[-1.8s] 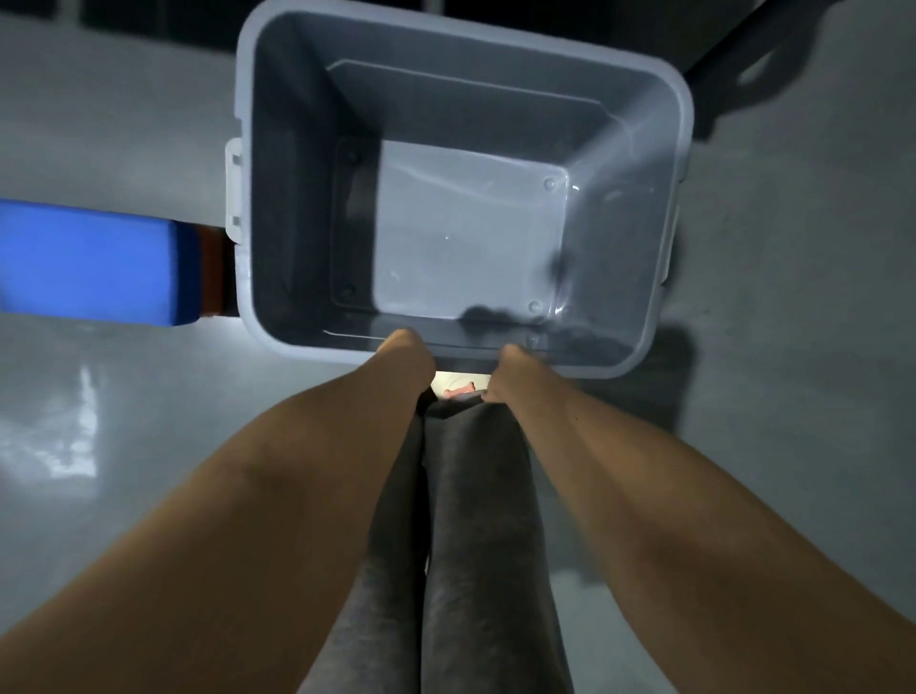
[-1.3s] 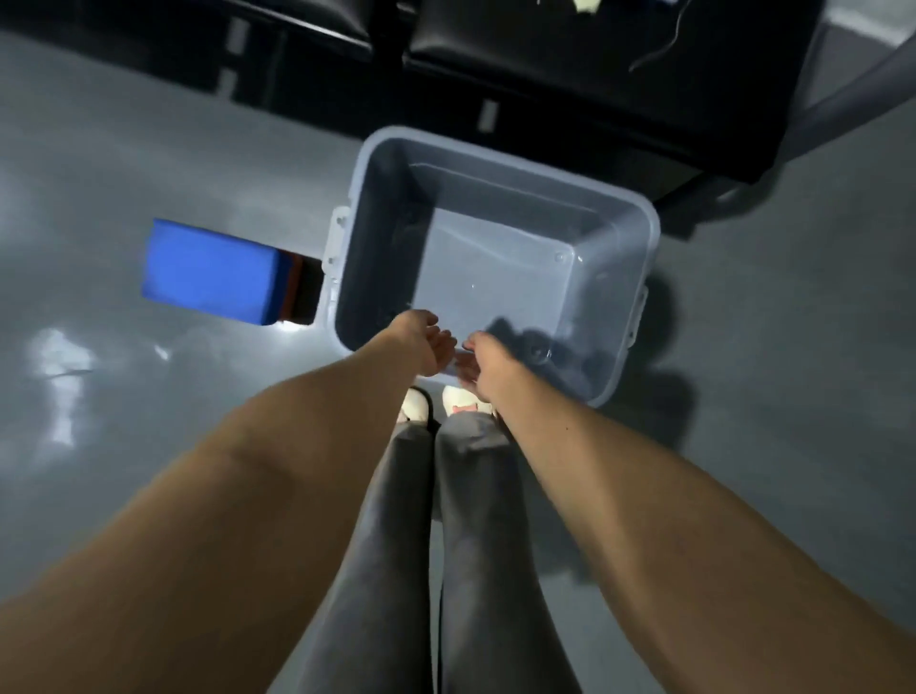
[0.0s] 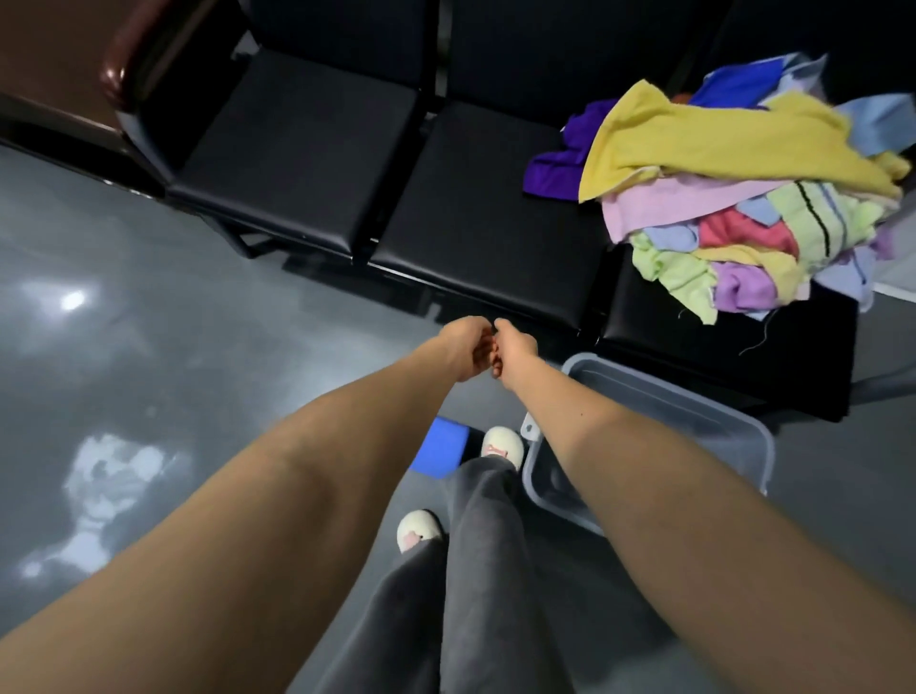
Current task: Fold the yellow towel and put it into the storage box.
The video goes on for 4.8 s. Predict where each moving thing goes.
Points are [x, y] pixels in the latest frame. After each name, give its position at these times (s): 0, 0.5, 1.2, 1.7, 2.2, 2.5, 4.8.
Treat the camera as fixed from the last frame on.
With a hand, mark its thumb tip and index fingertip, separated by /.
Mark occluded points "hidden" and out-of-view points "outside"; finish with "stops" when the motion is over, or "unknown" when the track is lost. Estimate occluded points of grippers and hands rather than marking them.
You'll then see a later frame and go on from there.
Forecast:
yellow towel: [730, 140] [730, 140] [730, 140] [730, 140] [709, 139] [714, 135] [552, 189]
light blue towel with zigzag edges: [876, 123] [876, 123] [876, 123] [876, 123] hidden hidden [598, 196]
left hand: [487, 336]/[488, 336] [569, 183]/[575, 179] [516, 125]/[515, 124] [555, 137]/[553, 149] [579, 139]/[577, 144] [581, 154]/[586, 135] [543, 182]/[533, 180]
right hand: [494, 326]/[495, 340] [567, 196]/[566, 202] [528, 127]/[516, 140] [567, 142]/[563, 156] [597, 148]/[608, 146] [597, 154]/[605, 149] [572, 166]/[558, 180]

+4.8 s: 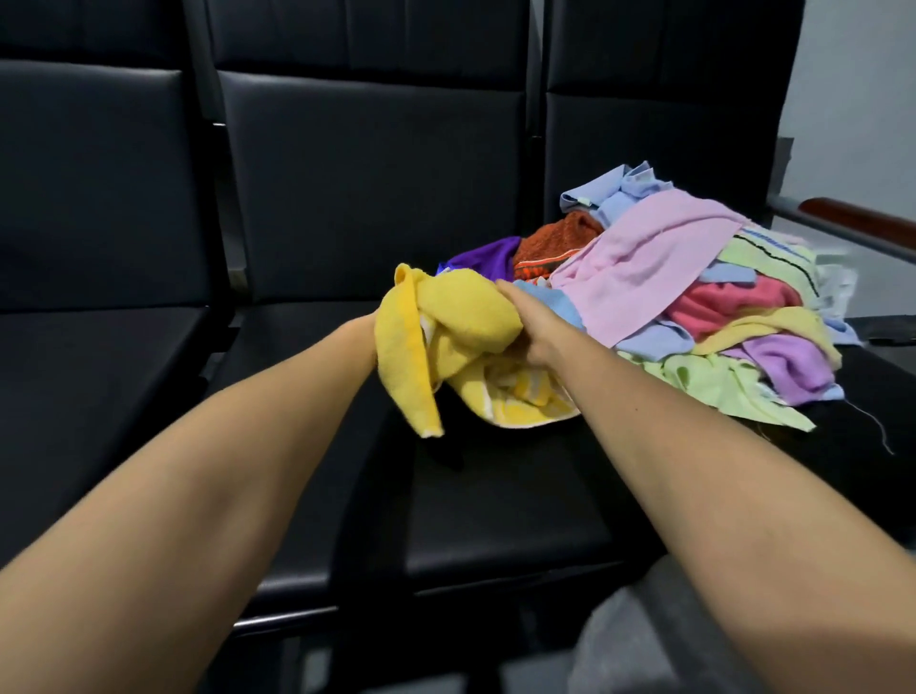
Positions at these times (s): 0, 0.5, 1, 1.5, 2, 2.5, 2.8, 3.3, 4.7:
yellow towel: [461, 343] [421, 343] [380, 343] [371, 336] [412, 354] [404, 359] [399, 313] [399, 337] [387, 210]
light blue towel with zigzag edges: [551, 303] [425, 300] [264, 296] stops

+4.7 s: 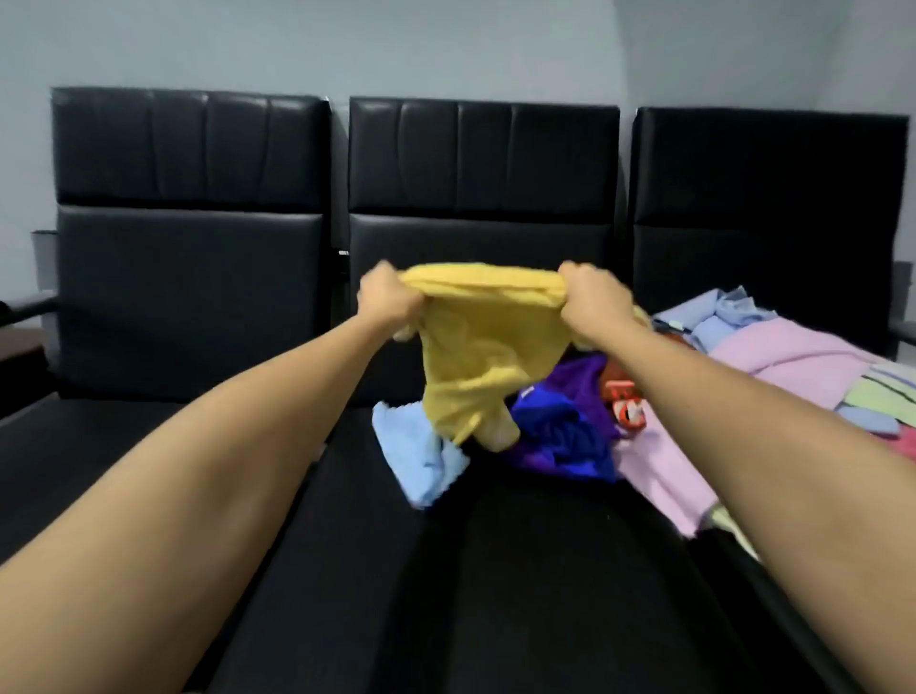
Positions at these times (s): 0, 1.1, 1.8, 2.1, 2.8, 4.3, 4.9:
yellow towel: [484, 336] [507, 566] [463, 517] [450, 524] [471, 584] [458, 526] [473, 442]
left hand: [412, 290]/[402, 285] [370, 453]/[367, 466] [351, 427]/[349, 421] [364, 419]/[355, 422] [359, 455]/[368, 446] [353, 369]/[357, 367] [331, 291]/[331, 291]
right hand: [576, 288]/[568, 273] [566, 494]/[567, 493] [481, 389]/[475, 391] [468, 412]/[462, 400] [510, 427]/[509, 431] [566, 388]/[566, 398] [609, 303]/[597, 301]

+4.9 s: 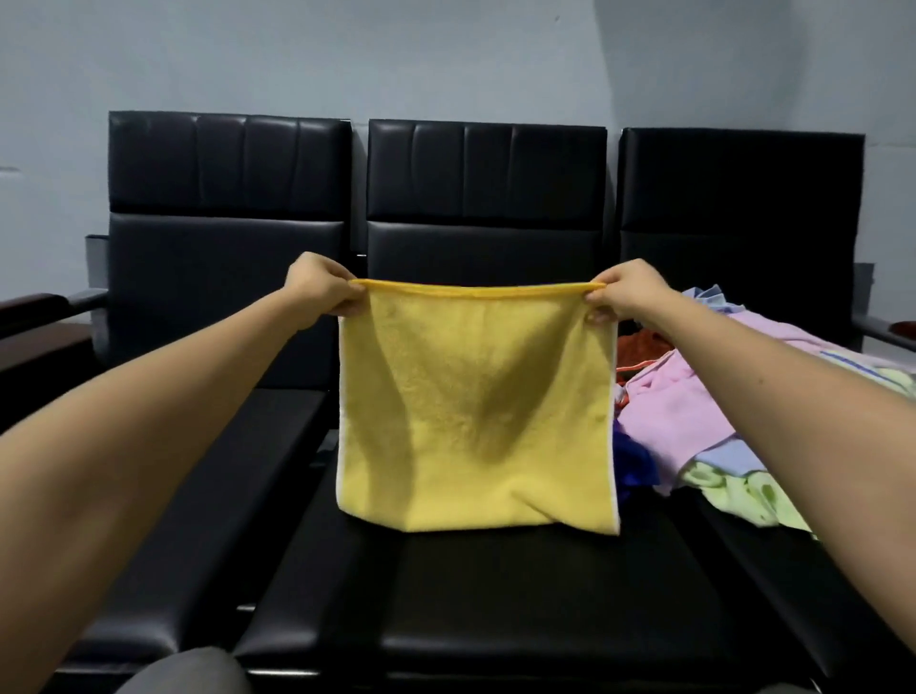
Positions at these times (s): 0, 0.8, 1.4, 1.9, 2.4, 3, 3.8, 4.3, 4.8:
yellow towel: [478, 408] [468, 330] [454, 449] [442, 480] [463, 496] [434, 498] [457, 457] [455, 448] [477, 380]
left hand: [362, 282]/[361, 283] [357, 225]/[355, 224] [322, 395]/[328, 392] [325, 436]/[324, 438] [452, 483]/[445, 455] [455, 466]/[432, 449] [451, 440]/[434, 425] [446, 392]/[428, 398] [438, 306]/[444, 318]
right hand: [591, 293]/[582, 291] [581, 220]/[567, 215] [599, 397]/[595, 407] [546, 407]/[540, 413] [511, 407]/[504, 412] [476, 465]/[493, 467] [480, 422]/[508, 435] [480, 376]/[507, 372] [503, 308]/[507, 317]

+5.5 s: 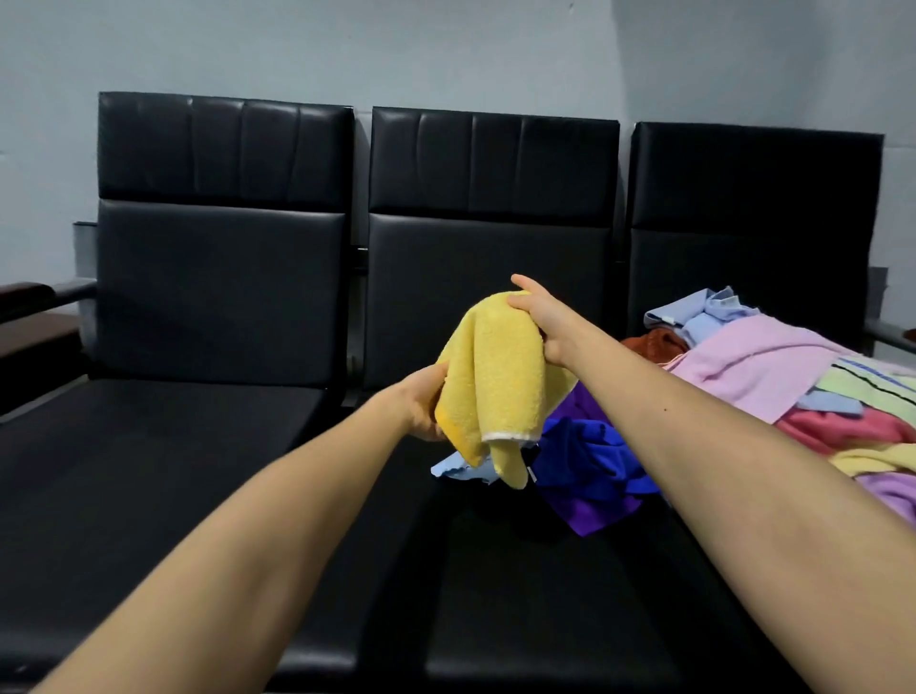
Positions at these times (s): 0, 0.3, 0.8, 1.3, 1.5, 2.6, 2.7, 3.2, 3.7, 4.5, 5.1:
yellow towel: [498, 379] [489, 379] [471, 387] [470, 403] [472, 424] [462, 461] [462, 461] [457, 466] [463, 452] [673, 472] outside
left hand: [477, 360]/[492, 391] [454, 336]/[464, 350] [440, 333]/[426, 348] [422, 361]/[411, 365] [433, 381]/[425, 384] [426, 444]/[397, 453] [431, 444]/[400, 449] [431, 452]/[390, 437] [442, 433]/[403, 429] [619, 435]/[599, 424] outside
right hand: [505, 302]/[514, 283] [514, 332]/[522, 341] [505, 339]/[516, 320] [508, 349]/[517, 341] [508, 365]/[517, 359] [499, 443]/[523, 449] [494, 444]/[519, 452] [494, 445]/[513, 444] [494, 427]/[506, 427] [684, 437]/[682, 442] outside

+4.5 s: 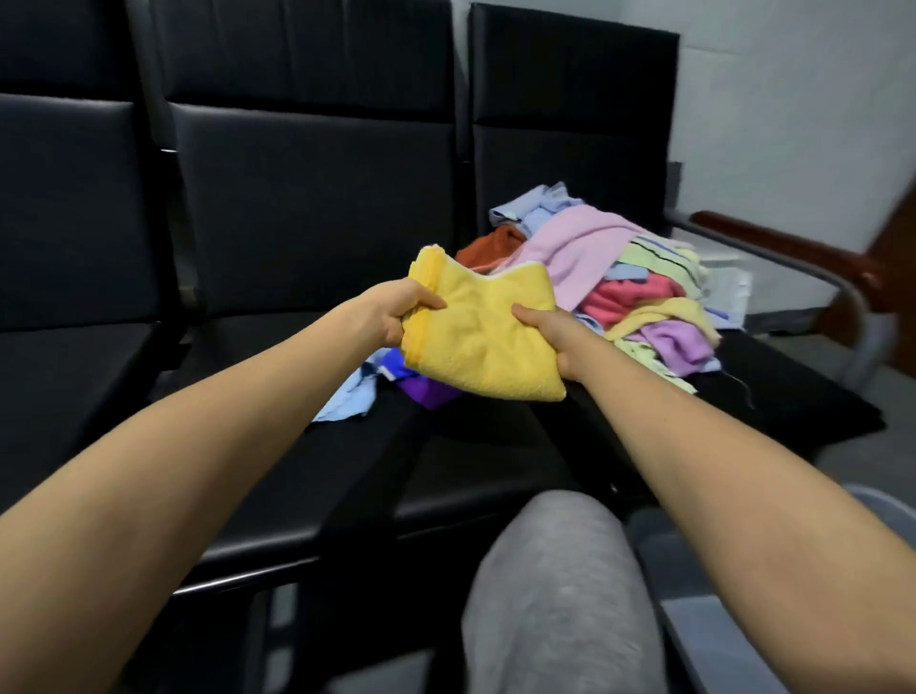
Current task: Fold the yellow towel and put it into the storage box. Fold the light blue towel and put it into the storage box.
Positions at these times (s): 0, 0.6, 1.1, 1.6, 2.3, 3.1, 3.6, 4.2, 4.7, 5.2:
yellow towel: [482, 329] [798, 516] [736, 621] [716, 672] [716, 672] hidden hidden hidden hidden hidden
light blue towel with zigzag edges: [351, 392] [351, 392] [351, 392] [351, 392] [351, 392] [319, 368] [333, 334] [333, 358] [295, 312] [302, 402]
left hand: [445, 310]/[434, 307] [737, 475]/[717, 465] [680, 558]/[652, 573] [712, 556]/[721, 550] [602, 372]/[615, 384] [310, 356]/[308, 351] [300, 347]/[300, 307] [250, 316]/[248, 327] [231, 314]/[219, 320] [214, 403]/[214, 411]
right hand: [505, 308]/[509, 315] [800, 480]/[799, 486] [724, 578]/[729, 584] [702, 543]/[707, 562] [598, 360]/[600, 373] [347, 371]/[341, 365] [368, 282]/[357, 290] [386, 284]/[399, 289] [387, 302]/[375, 305] [365, 357]/[358, 351]

